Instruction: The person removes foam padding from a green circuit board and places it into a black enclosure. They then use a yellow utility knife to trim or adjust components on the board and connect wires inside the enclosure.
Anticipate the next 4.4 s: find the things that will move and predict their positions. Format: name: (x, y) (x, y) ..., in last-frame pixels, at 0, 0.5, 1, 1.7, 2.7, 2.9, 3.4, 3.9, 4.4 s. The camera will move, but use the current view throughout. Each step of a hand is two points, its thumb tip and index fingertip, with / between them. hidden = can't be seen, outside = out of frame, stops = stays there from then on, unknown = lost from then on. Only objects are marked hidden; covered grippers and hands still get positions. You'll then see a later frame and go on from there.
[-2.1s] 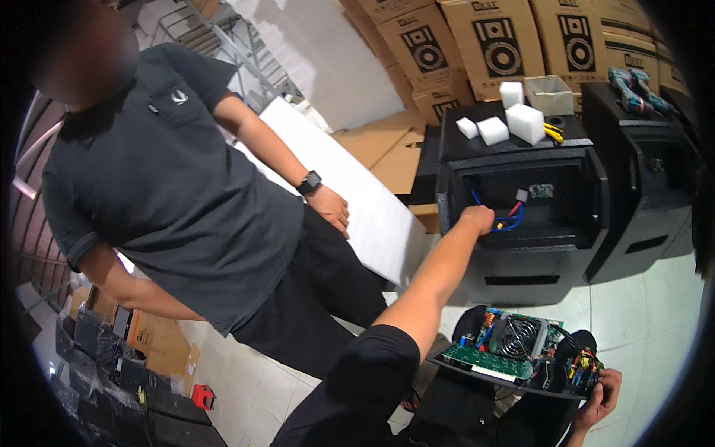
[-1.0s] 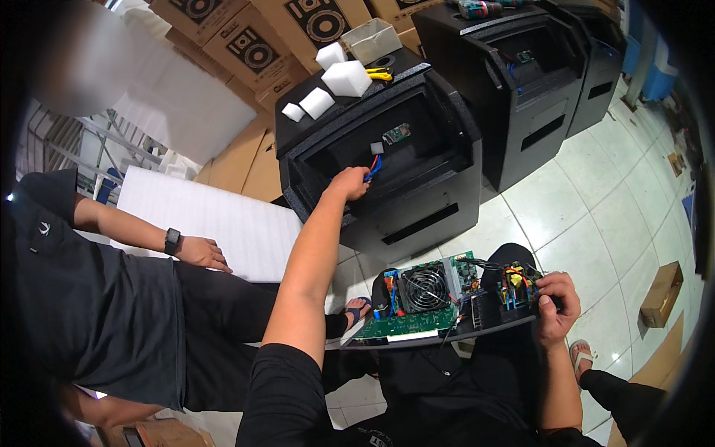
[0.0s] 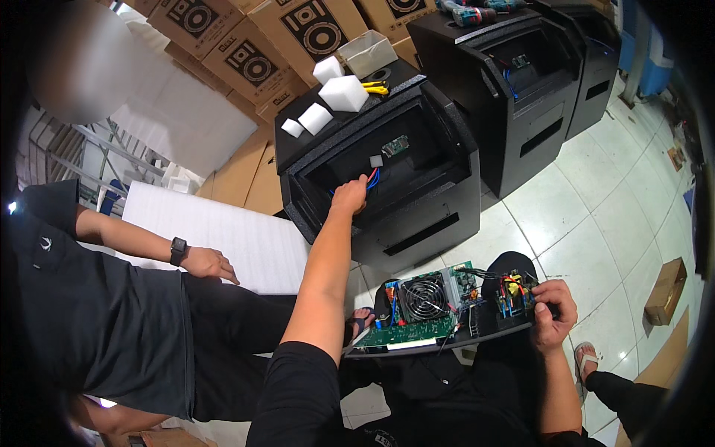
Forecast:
amplifier panel with green circuit boards: (445, 310) (440, 309) (443, 295) (441, 300) (442, 301) (440, 304) (442, 302) (448, 310) (448, 308)
blue and red wire harness: (372, 180) (369, 169) (327, 174) (358, 185) (367, 181) (367, 180) (368, 165) (362, 176) (362, 176)
left hand: (363, 193)/(361, 184) (356, 173)/(353, 173) (347, 142)/(346, 145) (317, 168)/(314, 162) (348, 189)/(349, 188) (360, 193)/(357, 189) (367, 180)/(360, 164) (355, 243)/(355, 237) (372, 331)/(389, 324)
right hand: (540, 307)/(541, 303) (547, 298)/(548, 295) (545, 283)/(545, 277) (544, 294)/(544, 289) (548, 294)/(547, 289) (547, 298)/(547, 293) (550, 295)/(550, 291) (552, 299)/(554, 289) (557, 306)/(556, 271)

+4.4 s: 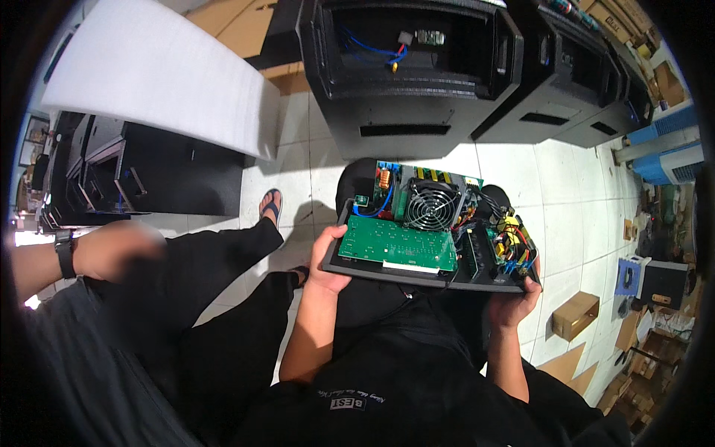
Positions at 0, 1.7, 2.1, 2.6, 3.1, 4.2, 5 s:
amplifier panel with green circuit boards: (433, 232) (459, 222) (455, 219) (456, 187) (459, 165) (454, 169) (450, 172)
left hand: (335, 227)/(359, 225) (318, 264)/(299, 239) (412, 335)/(376, 273) (403, 297)/(367, 237) (422, 253)/(388, 184) (418, 258)/(375, 192) (413, 255)/(377, 194)
right hand: (532, 279)/(534, 247) (550, 225)/(560, 213) (568, 238)/(560, 215) (565, 214)/(557, 191) (560, 185)/(541, 173) (555, 190)/(541, 181) (556, 191)/(540, 184)

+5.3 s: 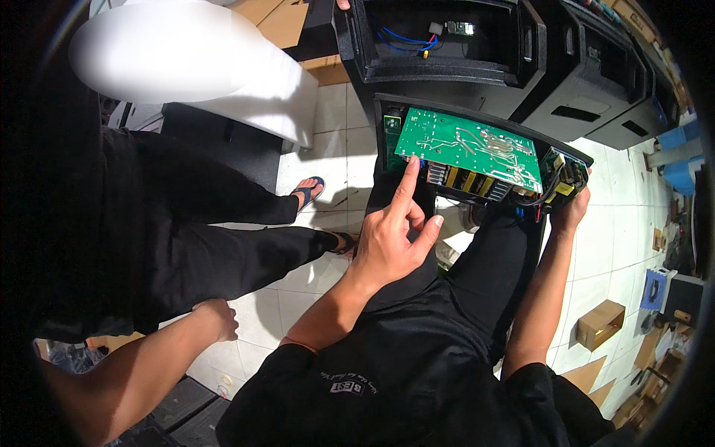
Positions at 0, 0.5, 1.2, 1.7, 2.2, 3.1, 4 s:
amplifier panel with green circuit boards: (478, 154) (477, 157) (476, 160) (473, 169) stops
left hand: (437, 220)/(409, 156) (458, 257)/(458, 248) (461, 272)/(458, 260) (403, 207)/(416, 217) (382, 175)/(406, 195) (375, 187)/(409, 210) (414, 192)/(422, 206)

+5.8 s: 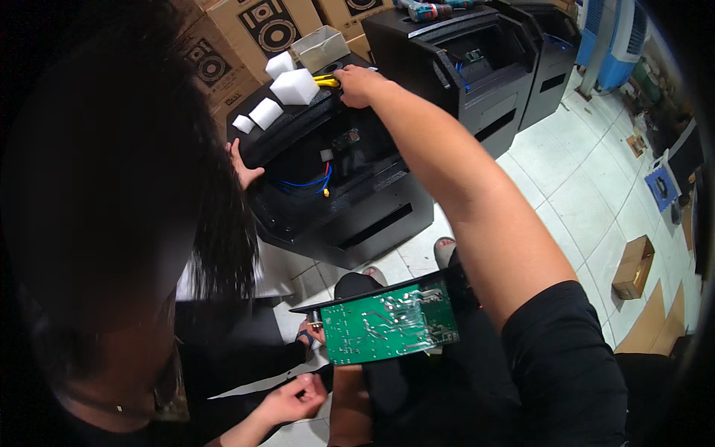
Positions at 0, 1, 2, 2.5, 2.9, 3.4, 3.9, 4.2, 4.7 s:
amplifier panel with green circuit boards: (389, 320) (411, 303) (415, 299) (402, 283) (392, 279) (382, 284) (381, 285) (382, 286) (386, 288)
yellow utility knife: (327, 82) (447, 149) (462, 302) (385, 350) (365, 341) (362, 338) (360, 343) (361, 349) (387, 341)
left hand: (302, 370)/(308, 374) (313, 314)/(316, 309) (320, 313)/(321, 298) (319, 298)/(333, 309) (315, 300)/(333, 309) (314, 301)/(332, 307) stops
right hand: (345, 98)/(340, 77) (507, 155)/(493, 138) (454, 322)/(455, 255) (381, 366)/(385, 331) (383, 352)/(364, 328) (380, 349)/(363, 329) (382, 354)/(362, 337) (383, 360)/(362, 343) (409, 354)/(390, 332)

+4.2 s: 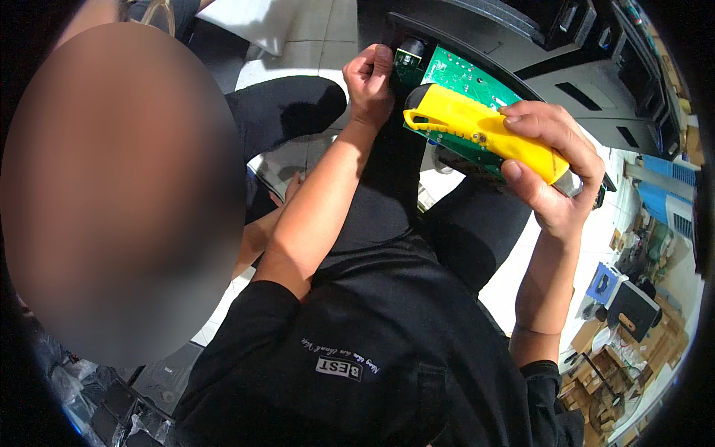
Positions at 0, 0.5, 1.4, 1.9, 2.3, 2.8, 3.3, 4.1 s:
amplifier panel with green circuit boards: (486, 94) (490, 99) (477, 134) (477, 142) (485, 93) (477, 138) (489, 95) (490, 107)
yellow utility knife: (490, 134) (519, 150) (493, 112) (502, 132) (507, 143) (508, 129) (508, 145) (514, 158)
right hand: (508, 169)/(510, 127) (537, 186)/(543, 144) (505, 138)/(506, 100) (523, 160)/(523, 121) (525, 174)/(529, 135) (522, 158)/(526, 118) (521, 180)/(531, 141) (522, 187)/(531, 152)

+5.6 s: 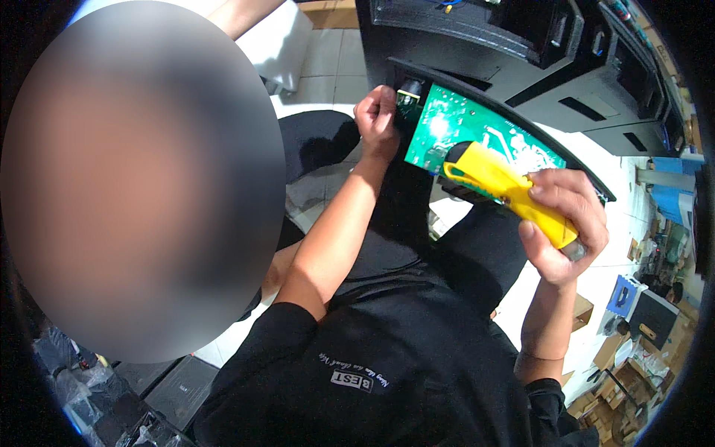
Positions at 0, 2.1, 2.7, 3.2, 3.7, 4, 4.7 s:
amplifier panel with green circuit boards: (492, 140) (495, 151) (506, 107) (516, 93) (489, 88) (477, 86) (466, 83)
blue and red wire harness: (449, 4) outside outside outside outside outside outside
yellow utility knife: (513, 194) outside stops
left hand: (389, 87)/(388, 111) (388, 90)/(395, 112) (403, 51)/(411, 73) (434, 34)/(438, 51) (406, 48)/(411, 70) (399, 59)/(407, 75) (403, 60)/(399, 65)
right hand: (525, 224)/(534, 190) outside (487, 7)/(488, 7) (491, 2)/(481, 1) outside/(469, 0) (471, 9)/(467, 7) (477, 6)/(479, 7)

